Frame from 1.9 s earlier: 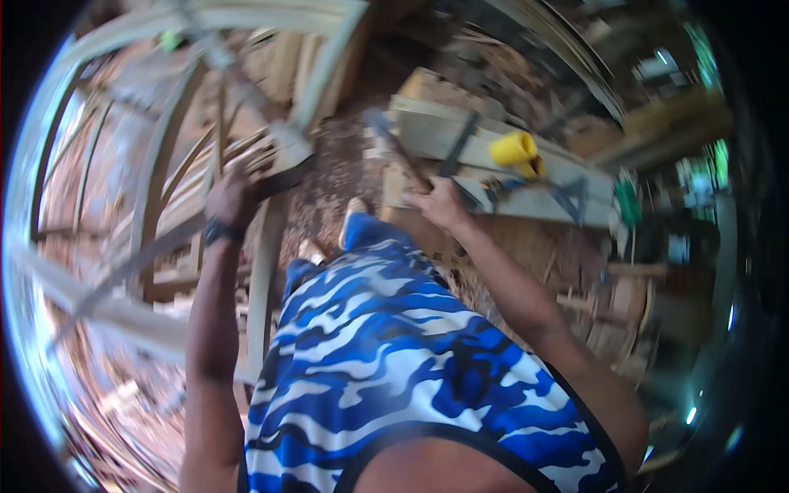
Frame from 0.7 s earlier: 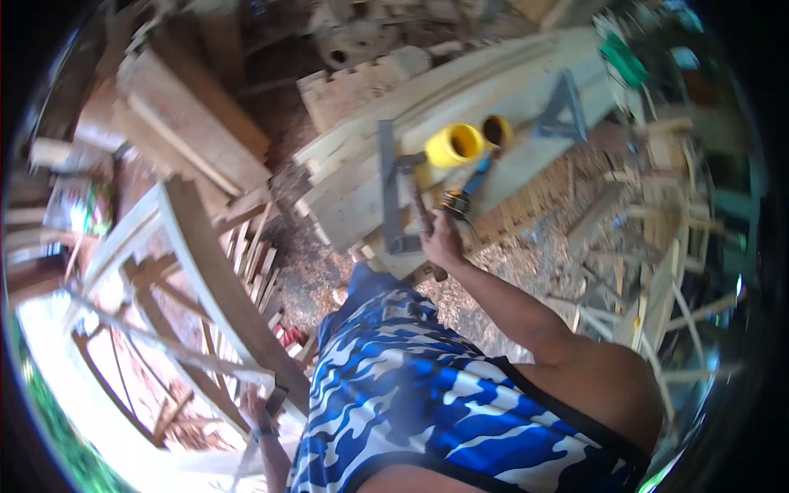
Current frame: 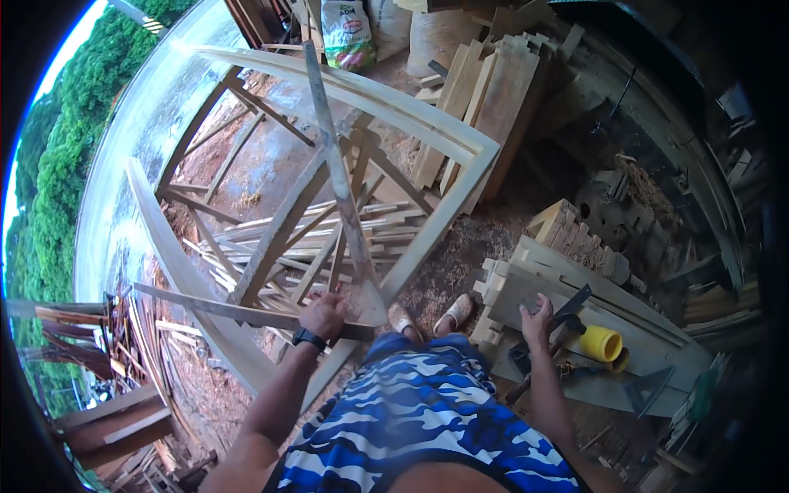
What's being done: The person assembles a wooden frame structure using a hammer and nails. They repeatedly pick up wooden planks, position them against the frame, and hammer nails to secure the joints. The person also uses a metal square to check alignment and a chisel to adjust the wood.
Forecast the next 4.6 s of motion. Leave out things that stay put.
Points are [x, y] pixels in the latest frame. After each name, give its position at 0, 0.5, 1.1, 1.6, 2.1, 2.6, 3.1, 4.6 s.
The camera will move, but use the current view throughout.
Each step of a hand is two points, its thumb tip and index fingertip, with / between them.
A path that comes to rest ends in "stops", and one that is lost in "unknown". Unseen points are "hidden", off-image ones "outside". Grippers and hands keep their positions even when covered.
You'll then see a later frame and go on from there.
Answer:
metal try square: [555, 320] [555, 320] [554, 314] [507, 362] [445, 202] [433, 138] [439, 125] [431, 129]
long dark wooden strip: [247, 316] [231, 315] stops
left hand: [344, 301]/[339, 300] [377, 270]/[363, 248] [380, 262]/[371, 243] [380, 264]/[358, 237] [445, 297]/[447, 256] [443, 208]/[425, 198] [452, 186]/[434, 195] [460, 180]/[449, 186]
right hand: [522, 309]/[539, 296] [521, 342]/[540, 329] [516, 351]/[538, 333] [496, 361]/[524, 336] [459, 287]/[475, 232] [504, 183]/[505, 164] [522, 219]/[524, 211] [522, 222]/[523, 215]

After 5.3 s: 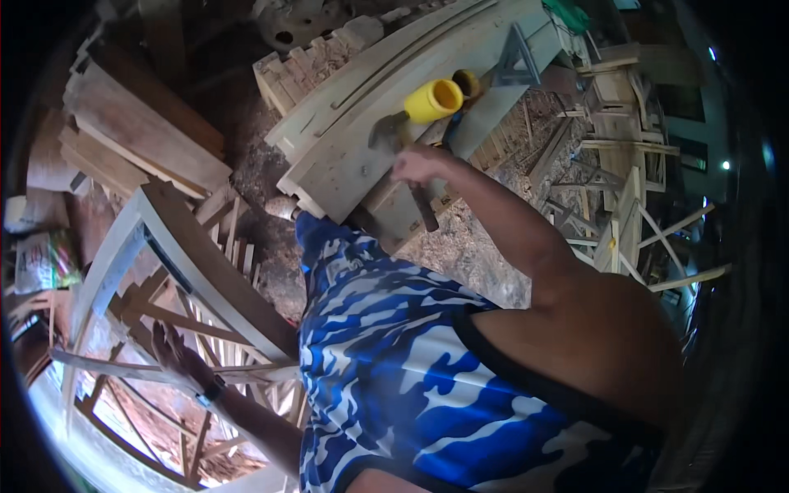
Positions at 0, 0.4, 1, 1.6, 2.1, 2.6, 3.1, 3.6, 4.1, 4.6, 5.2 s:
claw hammer with wooden handle: [412, 182] [412, 182] [412, 182] [412, 182] [412, 182] [412, 182] [414, 177] [407, 153] [122, 207] [45, 324] hidden
long weathered wooden strip with pale end: [166, 373] [166, 373] [166, 373] [166, 373] [166, 373] [166, 373] [166, 373] [166, 373] [145, 353] [124, 342] [109, 343]
left hand: [161, 324]/[152, 317] [175, 334]/[165, 327] [179, 334]/[170, 329] [197, 333]/[187, 329] [209, 305]/[200, 299] [387, 182]/[370, 161] [295, 237]/[303, 232] [178, 373]/[180, 358] [99, 376]/[99, 372] [67, 357]/[70, 356] [70, 352]/[72, 350]
right hand: [398, 178]/[403, 174] [481, 95]/[479, 91] [469, 90]/[467, 86] [462, 74]/[470, 75] [474, 85]/[475, 89] [397, 176]/[390, 173] [405, 186]/[405, 155] [400, 167]/[403, 161] [152, 212]/[153, 202] [69, 311]/[70, 301] [47, 358]/[43, 339]

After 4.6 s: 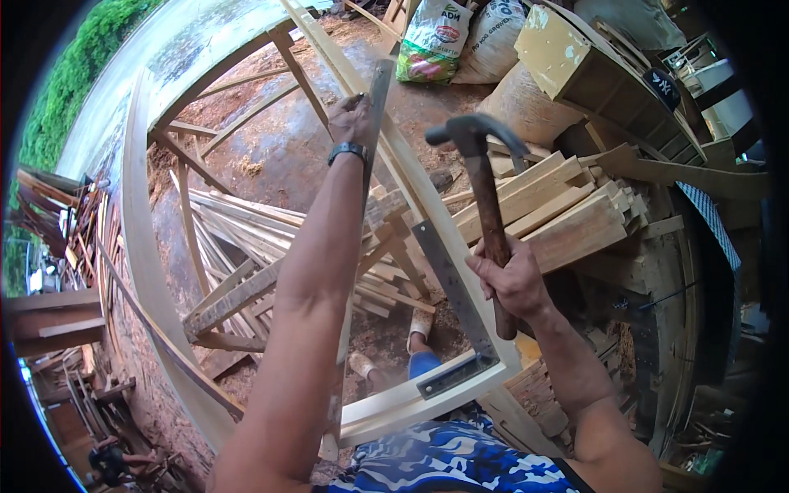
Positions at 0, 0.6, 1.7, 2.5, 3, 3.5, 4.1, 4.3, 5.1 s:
claw hammer with wooden handle: [488, 216] [442, 116] [451, 157] [440, 163] [438, 159] [434, 155] [433, 161] [445, 170] [532, 314]
long weathered wooden strip with pale end: [362, 222] [371, 204] [366, 224] [351, 264] stops
left hand: [368, 96]/[365, 98] [372, 106]/[370, 105] [375, 118]/[372, 116] [353, 85]/[362, 69] [359, 74]/[368, 68] [362, 70]/[366, 69] [352, 81]/[369, 73] [369, 80]/[379, 74] [464, 379]/[445, 370]
right hand: [472, 260]/[478, 259] [430, 143]/[450, 140] [429, 168]/[438, 172] [415, 177]/[433, 170] [432, 182]/[446, 168] [429, 181]/[442, 163] [422, 179]/[437, 168] [426, 185]/[444, 174] [517, 318]/[518, 325]

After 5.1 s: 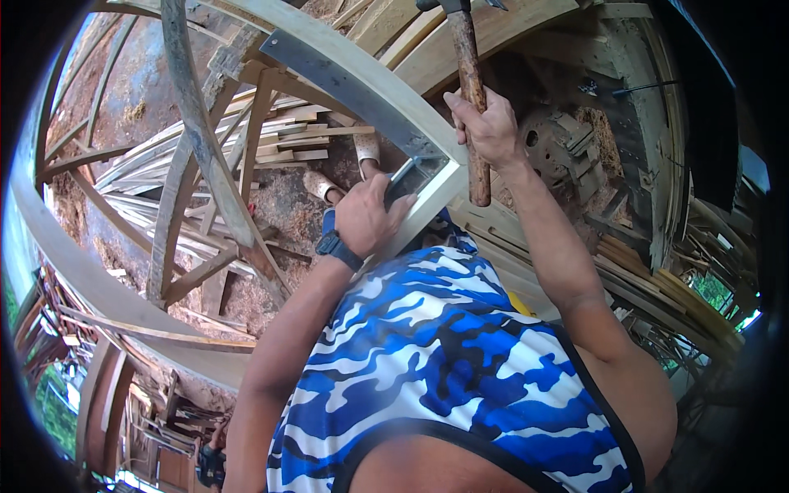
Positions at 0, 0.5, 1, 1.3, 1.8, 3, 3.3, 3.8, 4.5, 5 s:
claw hammer with wooden handle: [472, 92] [473, 94] [470, 93] [469, 91] [472, 88] [473, 94] [474, 92] [467, 87] outside outside
left hand: [411, 196]/[387, 193] [408, 198]/[385, 201] [411, 196]/[388, 196] [412, 195]/[389, 197] [417, 199]/[394, 195] [415, 199]/[392, 202] [413, 196]/[395, 196] [130, 25]/[136, 9] unknown
right hand: [448, 98]/[455, 108] [450, 93]/[454, 110] [447, 93]/[452, 110] [447, 93]/[451, 106] [450, 96]/[458, 107] [448, 95]/[457, 108] [450, 95]/[459, 110] [445, 106]/[458, 112] [275, 22]/outside [282, 4]/outside

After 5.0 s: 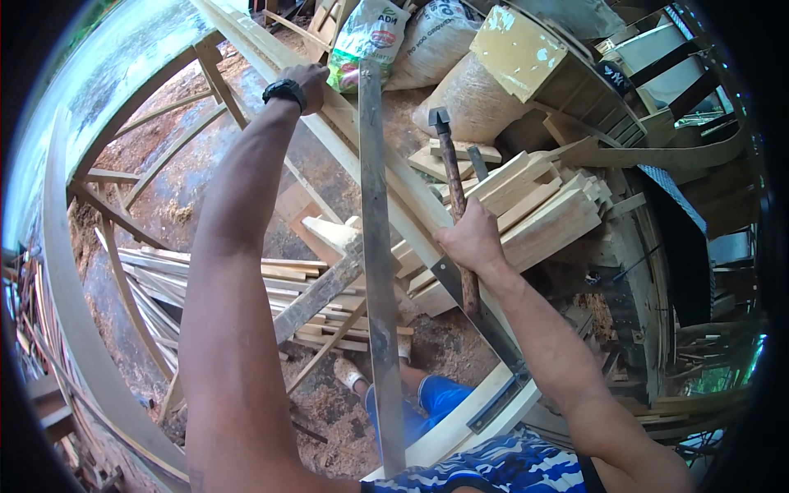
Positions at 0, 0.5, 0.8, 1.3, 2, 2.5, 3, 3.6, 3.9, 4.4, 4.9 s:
claw hammer with wooden handle: [459, 203] [467, 207] [450, 99] [357, 55] [397, 68] [498, 162] [511, 104] [461, 169] [585, 80] [578, 87] [511, 250]
long weathered wooden strip with pale end: [377, 259] [377, 259] [377, 259] [377, 259] [377, 259] [375, 238] [367, 262] [373, 272] [363, 274] [365, 279] [384, 327]
left hand: [312, 94]/[320, 80] [317, 97]/[318, 85] [319, 91]/[321, 84] [324, 90]/[324, 86] [322, 102]/[324, 95] [363, 93]/[333, 97] [348, 97]/[341, 89] [374, 92]/[344, 95] [359, 93]/[330, 98] [364, 93]/[329, 99] [324, 140]/[302, 130]
right hand: [448, 229]/[464, 217] [447, 227]/[460, 216] [434, 113]/[438, 113] [346, 79]/[350, 81] [396, 101]/[404, 97] [499, 208]/[498, 197] [493, 165]/[501, 157] [471, 184]/[486, 189] [544, 126]/[533, 144] [510, 129]/[506, 147] [510, 293]/[517, 298]

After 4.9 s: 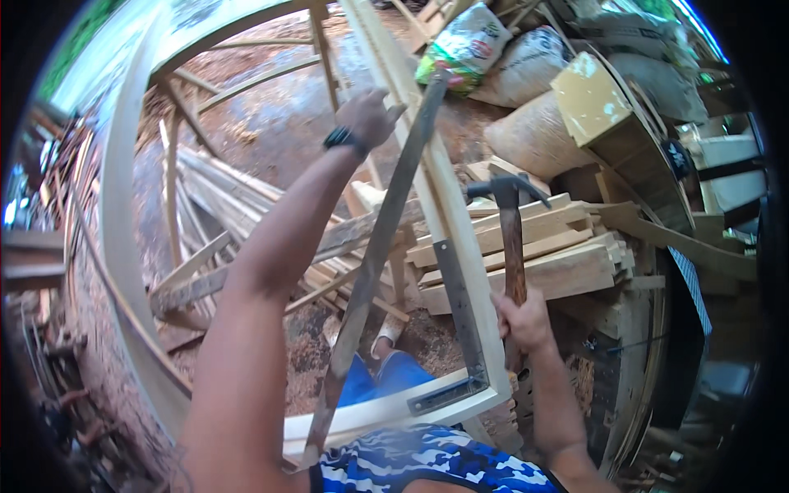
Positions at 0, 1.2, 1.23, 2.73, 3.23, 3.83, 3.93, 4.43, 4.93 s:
claw hammer with wooden handle: [513, 261] [255, 422] [250, 421] [200, 411] [178, 396] [150, 370] [145, 364] [128, 335] [138, 343]
long dark wooden strip: [142, 333] [142, 333] [142, 333] [178, 301] [169, 284] [150, 282] [148, 281] [145, 283] [133, 278]
left hand: [399, 114]/[385, 99] [163, 401]/[162, 389] [161, 401]/[160, 388] [118, 253]/[126, 244] [117, 253]/[121, 246] [111, 258]/[110, 251] [112, 258]/[110, 250] [113, 263]/[113, 257] [115, 269]/[117, 265]
right hand: [496, 297]/[501, 305] [252, 430]/[265, 432] [242, 425]/[255, 426] [197, 432]/[209, 426] [178, 418]/[186, 413] [156, 400]/[165, 392] [151, 394]/[160, 387] [138, 370]/[141, 356] [146, 382]/[158, 366]

